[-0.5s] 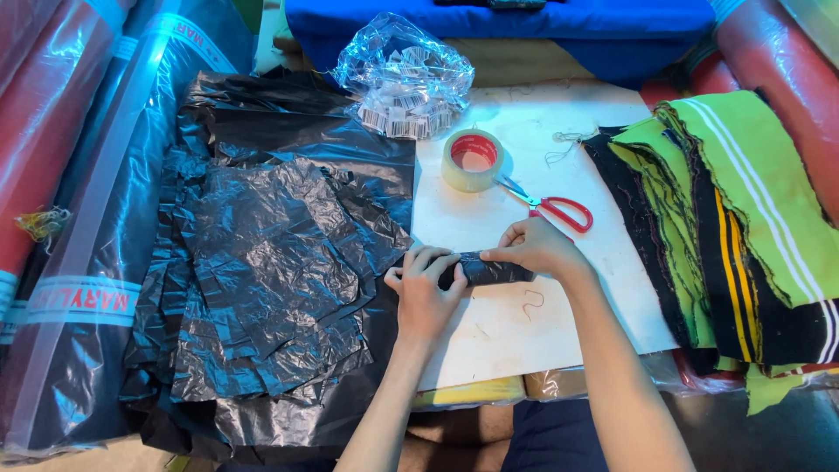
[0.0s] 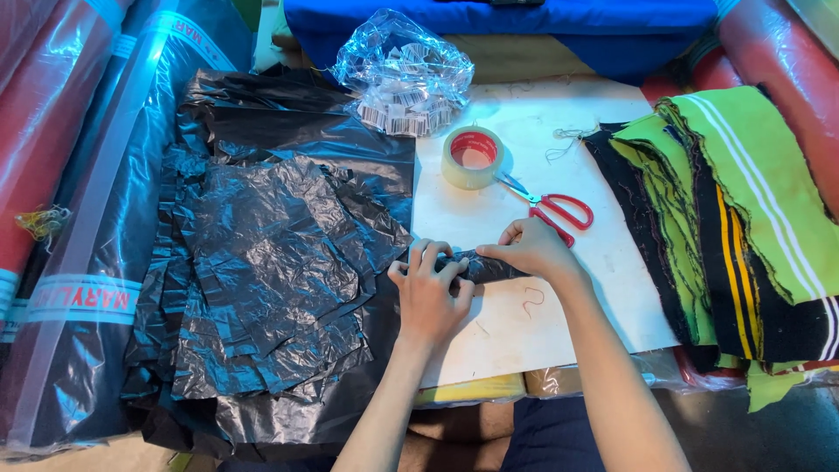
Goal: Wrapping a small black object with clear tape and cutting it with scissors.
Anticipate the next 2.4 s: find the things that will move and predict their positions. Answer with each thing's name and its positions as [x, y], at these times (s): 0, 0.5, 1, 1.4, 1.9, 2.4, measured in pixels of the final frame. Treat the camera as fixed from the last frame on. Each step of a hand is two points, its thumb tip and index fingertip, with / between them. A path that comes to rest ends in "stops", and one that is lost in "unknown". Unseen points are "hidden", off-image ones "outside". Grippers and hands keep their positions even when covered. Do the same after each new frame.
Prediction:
small black plastic-wrapped package: [475, 269] [471, 267] [469, 256] [464, 253] [465, 270] [469, 288]
left hand: [462, 274]/[464, 269] [464, 277]/[454, 245] [454, 265]/[444, 255] [458, 262]/[440, 234] [456, 265]/[447, 234] [462, 267]/[461, 248]
right hand: [483, 251]/[502, 251] [481, 237]/[501, 243] [470, 261]/[484, 271] [475, 257]/[490, 238] [472, 262]/[478, 227] [483, 257]/[480, 243]

